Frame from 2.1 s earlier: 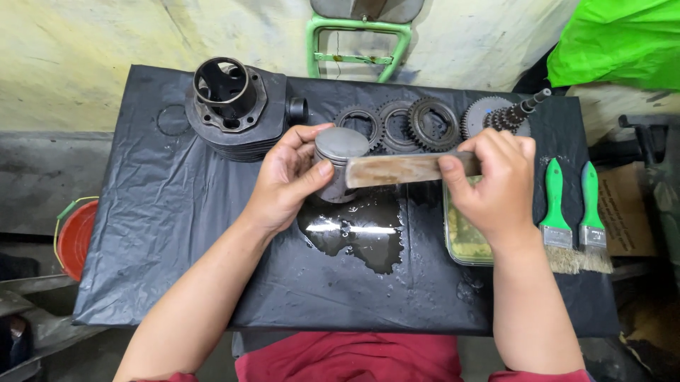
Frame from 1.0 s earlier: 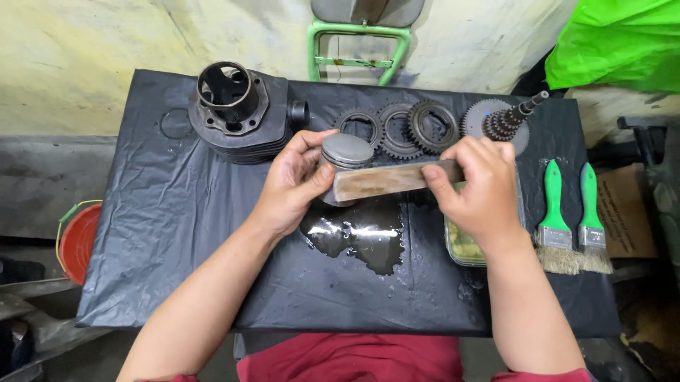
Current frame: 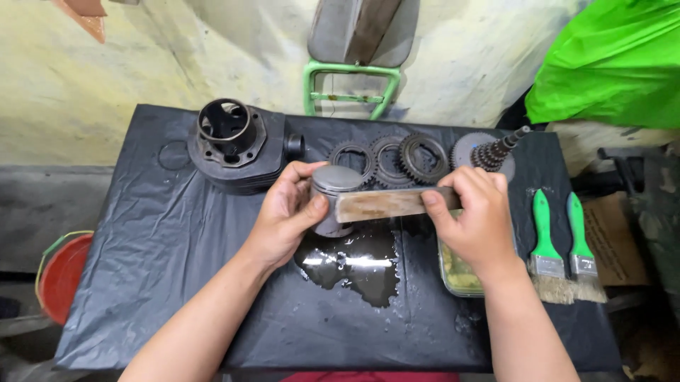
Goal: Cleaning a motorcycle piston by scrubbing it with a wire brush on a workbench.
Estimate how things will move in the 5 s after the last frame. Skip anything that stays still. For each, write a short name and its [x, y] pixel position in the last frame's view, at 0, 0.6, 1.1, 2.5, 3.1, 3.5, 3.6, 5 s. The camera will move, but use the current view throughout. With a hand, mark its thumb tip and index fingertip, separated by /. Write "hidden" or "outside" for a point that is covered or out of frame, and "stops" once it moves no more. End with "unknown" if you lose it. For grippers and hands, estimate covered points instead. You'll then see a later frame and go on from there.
wooden-handled wire brush: [403, 203] [401, 205] [405, 208] [406, 201] [423, 187] [415, 192] [414, 192] [410, 195]
left hand: [321, 196]/[322, 165] [321, 194]/[326, 167] [321, 198]/[326, 171] [312, 190]/[327, 166] [303, 187]/[329, 165] [304, 179]/[340, 169] [306, 178]/[341, 168] [308, 186]/[329, 165]
right hand: [421, 193]/[441, 197] [421, 194]/[438, 197] [422, 199]/[440, 201] [426, 191]/[443, 199] [446, 179]/[463, 191] [438, 186]/[452, 193] stops

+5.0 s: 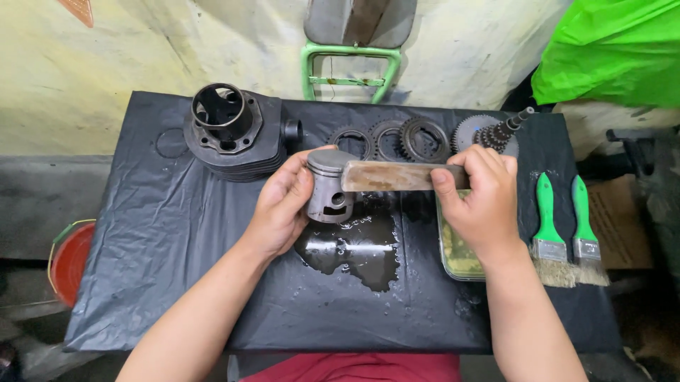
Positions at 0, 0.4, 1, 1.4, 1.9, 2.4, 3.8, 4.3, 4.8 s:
grey metal piston: [330, 186] [327, 184] [328, 183] [333, 187] [331, 189] [328, 188] [333, 190] [328, 183] [344, 201]
left hand: [304, 169]/[326, 148] [300, 168]/[325, 147] [310, 176]/[314, 147] [316, 180]/[321, 151] [301, 171]/[326, 151] [300, 165]/[333, 150] [309, 173]/[333, 154] [301, 167]/[325, 144] [323, 182]/[344, 161]
right hand: [434, 172]/[451, 176] [433, 170]/[452, 175] [433, 170]/[452, 174] [426, 174]/[445, 179] [438, 172]/[453, 175] [419, 177]/[437, 183] [418, 176]/[437, 183] [432, 170]/[449, 176] [423, 174]/[441, 180]

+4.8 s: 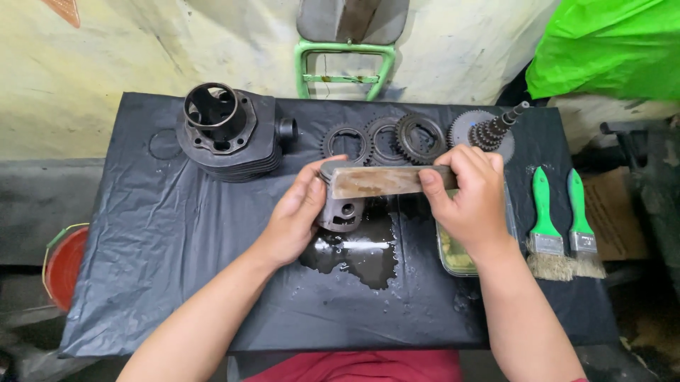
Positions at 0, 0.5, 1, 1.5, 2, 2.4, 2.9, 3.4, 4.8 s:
grey metal piston: [340, 201] [320, 184] [320, 191] [323, 191] [333, 185] [336, 192] [332, 184] stops
wooden-handled wire brush: [398, 180] [400, 179] [395, 186] [405, 177] [395, 191] [405, 191] [414, 177] [402, 186] [409, 184]
left hand: [318, 182]/[340, 159] [287, 162]/[322, 145] [291, 161]/[333, 156] [287, 183]/[325, 158] [315, 179]/[338, 151] [313, 184]/[341, 153] [311, 182]/[333, 146] [310, 182]/[324, 144] [317, 187]/[327, 144]
right hand: [419, 172]/[437, 177] [424, 172]/[443, 174] [416, 177]/[435, 180] [427, 170]/[445, 173] [414, 182]/[435, 181] [423, 183]/[442, 171] [438, 169]/[456, 158] [420, 179]/[445, 167] [429, 176]/[456, 164]

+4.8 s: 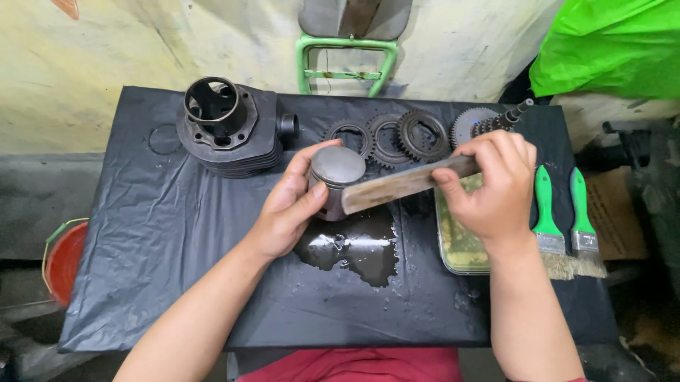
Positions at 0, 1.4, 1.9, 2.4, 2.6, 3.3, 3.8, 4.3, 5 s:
grey metal piston: [336, 181] [330, 176] [322, 174] [320, 176] [323, 179] [321, 176] [330, 179] [323, 172] [326, 172]
wooden-handled wire brush: [411, 181] [397, 179] [384, 170] [392, 173] [394, 175] [406, 159] [391, 177] [403, 170] [405, 167]
left hand: [319, 183]/[329, 140] [310, 178]/[324, 139] [297, 179]/[315, 135] [297, 184]/[312, 133] [299, 183]/[317, 135] [296, 179]/[313, 132] [309, 186]/[324, 139] [326, 208]/[310, 138] [330, 204]/[313, 139]
right hand: [432, 174]/[459, 161] [418, 171]/[446, 155] [406, 153]/[429, 140] [410, 159]/[437, 142] [412, 162]/[438, 144] [426, 148]/[450, 135] [409, 161]/[436, 146] [422, 153]/[448, 140] [421, 147]/[446, 141]

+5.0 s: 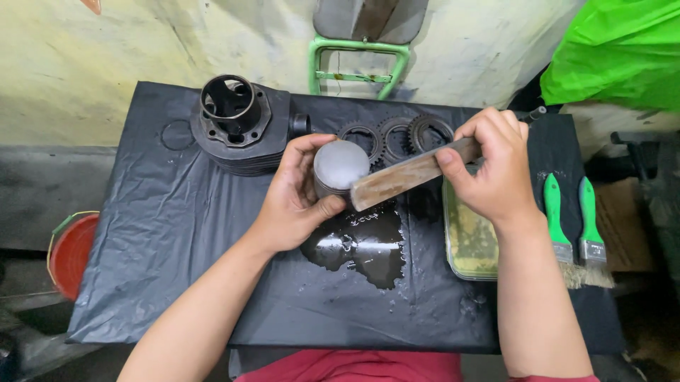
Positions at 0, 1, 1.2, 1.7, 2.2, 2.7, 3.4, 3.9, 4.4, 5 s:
grey metal piston: [340, 173] [330, 170] [326, 165] [331, 169] [329, 169] [334, 173] stops
left hand: [344, 205]/[328, 140] [306, 164]/[337, 131] [303, 164]/[328, 127] [317, 169]/[333, 129] [326, 178]/[328, 133] [334, 190]/[327, 143] [310, 179]/[324, 157] [317, 193]/[330, 151] [334, 190]/[334, 141] [320, 177]/[337, 129]

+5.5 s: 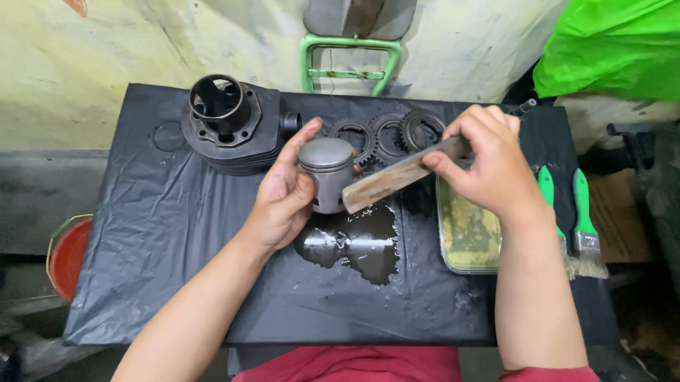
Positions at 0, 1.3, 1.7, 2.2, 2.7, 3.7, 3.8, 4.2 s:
wooden-handled wire brush: [408, 171] [404, 173] [399, 176] [397, 176] [395, 188] [391, 181] [402, 165] [406, 170]
left hand: [307, 177]/[318, 122] [323, 184]/[326, 134] [320, 181]/[331, 135] [318, 185]/[326, 136] [319, 185]/[336, 143] [320, 176]/[327, 132] [314, 171]/[320, 127] [321, 175]/[326, 133]
right hand: [422, 157]/[449, 144] [417, 158]/[446, 146] [410, 164]/[439, 148] [410, 166]/[445, 148] [410, 174]/[440, 153] [405, 165]/[434, 153] [418, 151]/[447, 141] [423, 156]/[452, 145]

